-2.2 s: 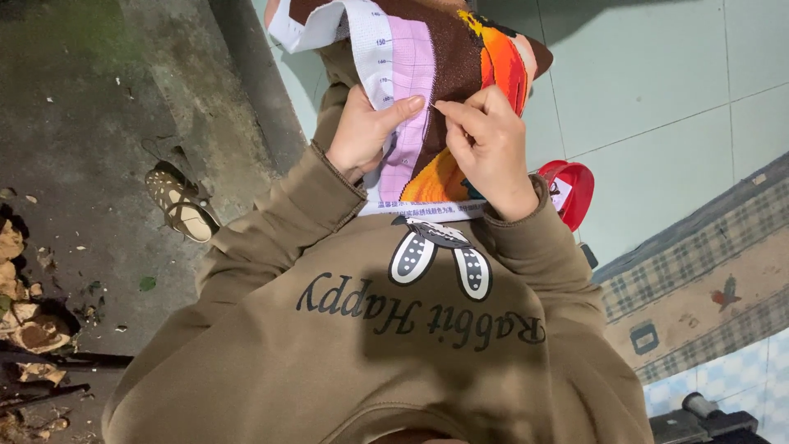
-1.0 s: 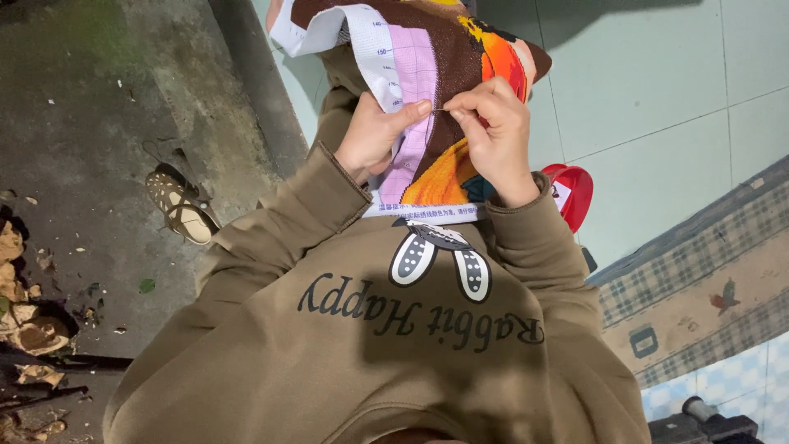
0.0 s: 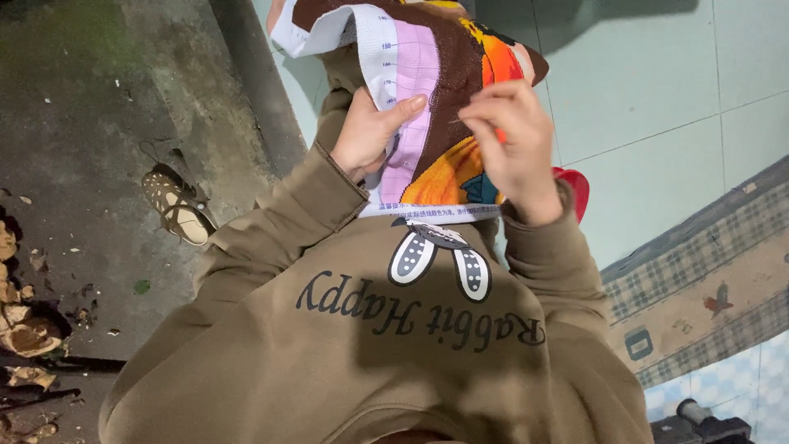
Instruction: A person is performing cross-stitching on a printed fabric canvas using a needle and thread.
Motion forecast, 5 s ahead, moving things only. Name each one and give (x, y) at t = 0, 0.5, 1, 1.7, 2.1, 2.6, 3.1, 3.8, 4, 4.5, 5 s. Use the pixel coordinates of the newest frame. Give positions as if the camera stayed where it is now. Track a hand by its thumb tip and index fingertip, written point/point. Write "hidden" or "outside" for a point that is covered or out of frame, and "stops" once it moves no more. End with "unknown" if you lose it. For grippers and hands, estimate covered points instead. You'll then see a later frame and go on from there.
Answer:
printed cross-stitch canvas: (444, 86) (444, 85) (444, 86) (442, 88) (444, 81) (441, 89) (429, 93) (431, 94) (430, 93) stops
needle with dark thread: (455, 120) (437, 103) (442, 107) (440, 110) (445, 139) (451, 180) (423, 113) (427, 113) stops
left hand: (419, 102)/(421, 85) (421, 105)/(423, 83) (423, 107)/(425, 84) (424, 108)/(425, 96) (432, 107)/(421, 94) (427, 98)/(416, 83) (416, 105)/(404, 83) (411, 114)/(409, 86) stops
right hand: (473, 118)/(468, 115) (455, 120)/(445, 105) (456, 114)/(449, 109) (458, 115)/(448, 110) (439, 103)/(426, 104) (468, 174)/(459, 185) (444, 116)/(430, 108) (440, 119)/(436, 112) (448, 115)/(437, 111) (449, 117)/(437, 114) (426, 113)/(416, 107)

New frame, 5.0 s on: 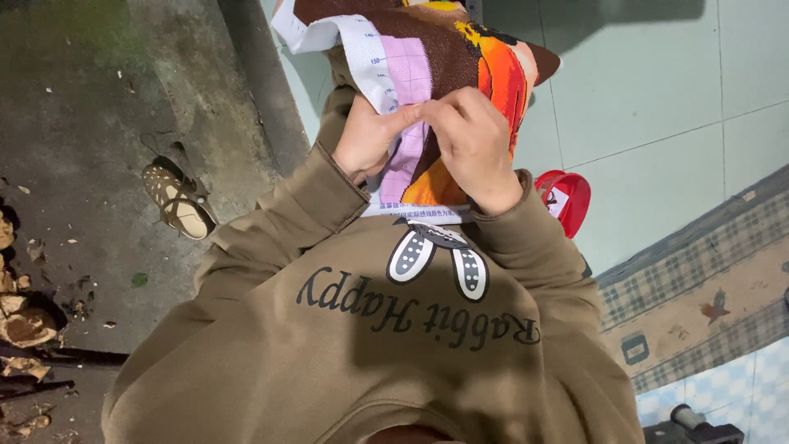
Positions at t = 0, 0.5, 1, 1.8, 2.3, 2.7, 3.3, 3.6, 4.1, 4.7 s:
right hand: (431, 114)/(421, 107) (460, 188)/(462, 191) (449, 124)/(439, 110) (454, 114)/(444, 110) (449, 113)/(445, 110) (475, 107)/(467, 104) (454, 125)/(452, 119) (451, 120)/(441, 106) (450, 109)/(446, 106) (456, 110)/(446, 106)

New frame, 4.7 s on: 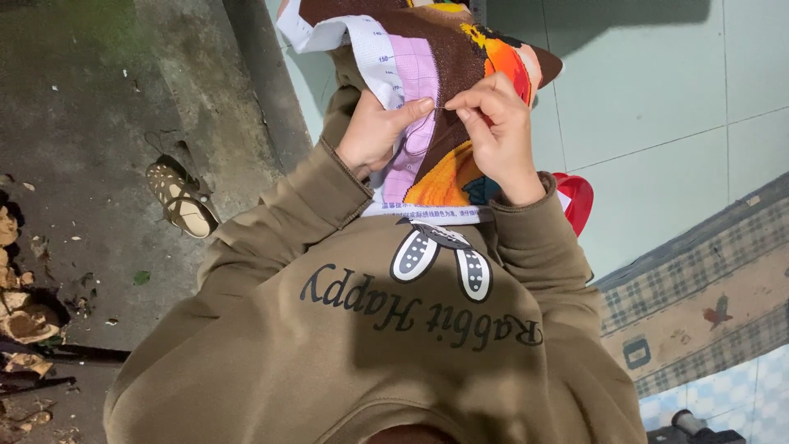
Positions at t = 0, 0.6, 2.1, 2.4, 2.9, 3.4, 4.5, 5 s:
right hand: (461, 112)/(451, 107) (470, 106)/(468, 101) (455, 113)/(451, 107) (459, 109)/(450, 105) (456, 108)/(451, 103) (503, 122)/(504, 123) (452, 115)/(443, 100) (458, 104)/(450, 101)

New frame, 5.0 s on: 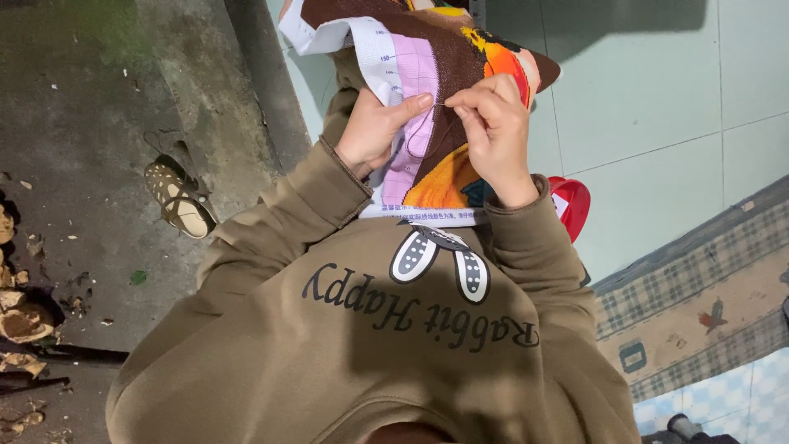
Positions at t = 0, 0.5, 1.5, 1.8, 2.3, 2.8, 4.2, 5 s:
printed cross-stitch canvas: (444, 90) (443, 88) (450, 103) (479, 123) (478, 109) (461, 113) stops
needle with dark thread: (440, 104) (440, 103) (460, 207) (452, 204) (459, 196) hidden (453, 131) (457, 132)
left hand: (424, 101)/(423, 81) (424, 101)/(425, 85) (421, 114)/(421, 82) (458, 155)/(456, 111) (441, 214)/(447, 186) (417, 68)/(422, 60) (445, 128)/(439, 110) (441, 128)/(441, 109)
right hand: (458, 108)/(450, 105) (454, 109)/(449, 105) (475, 206)/(472, 206) (464, 202)/(461, 199) (470, 190)/(465, 184) (447, 181)/(446, 179) (468, 134)/(456, 131) (477, 130)/(464, 131)

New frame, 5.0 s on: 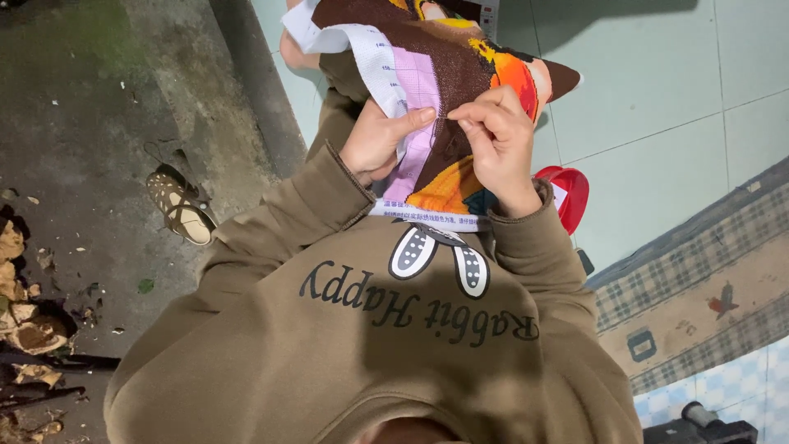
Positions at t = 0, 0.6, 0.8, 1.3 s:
needle with dark thread: (444, 117) (508, 126) (540, 130) hidden
left hand: (429, 114)/(429, 96) (441, 113)/(432, 97) (437, 112)/(430, 95) (437, 105)/(423, 70)
right hand: (464, 114)/(450, 115) (448, 109)/(433, 113) (574, 141)/(554, 128) (444, 178)/(430, 176)

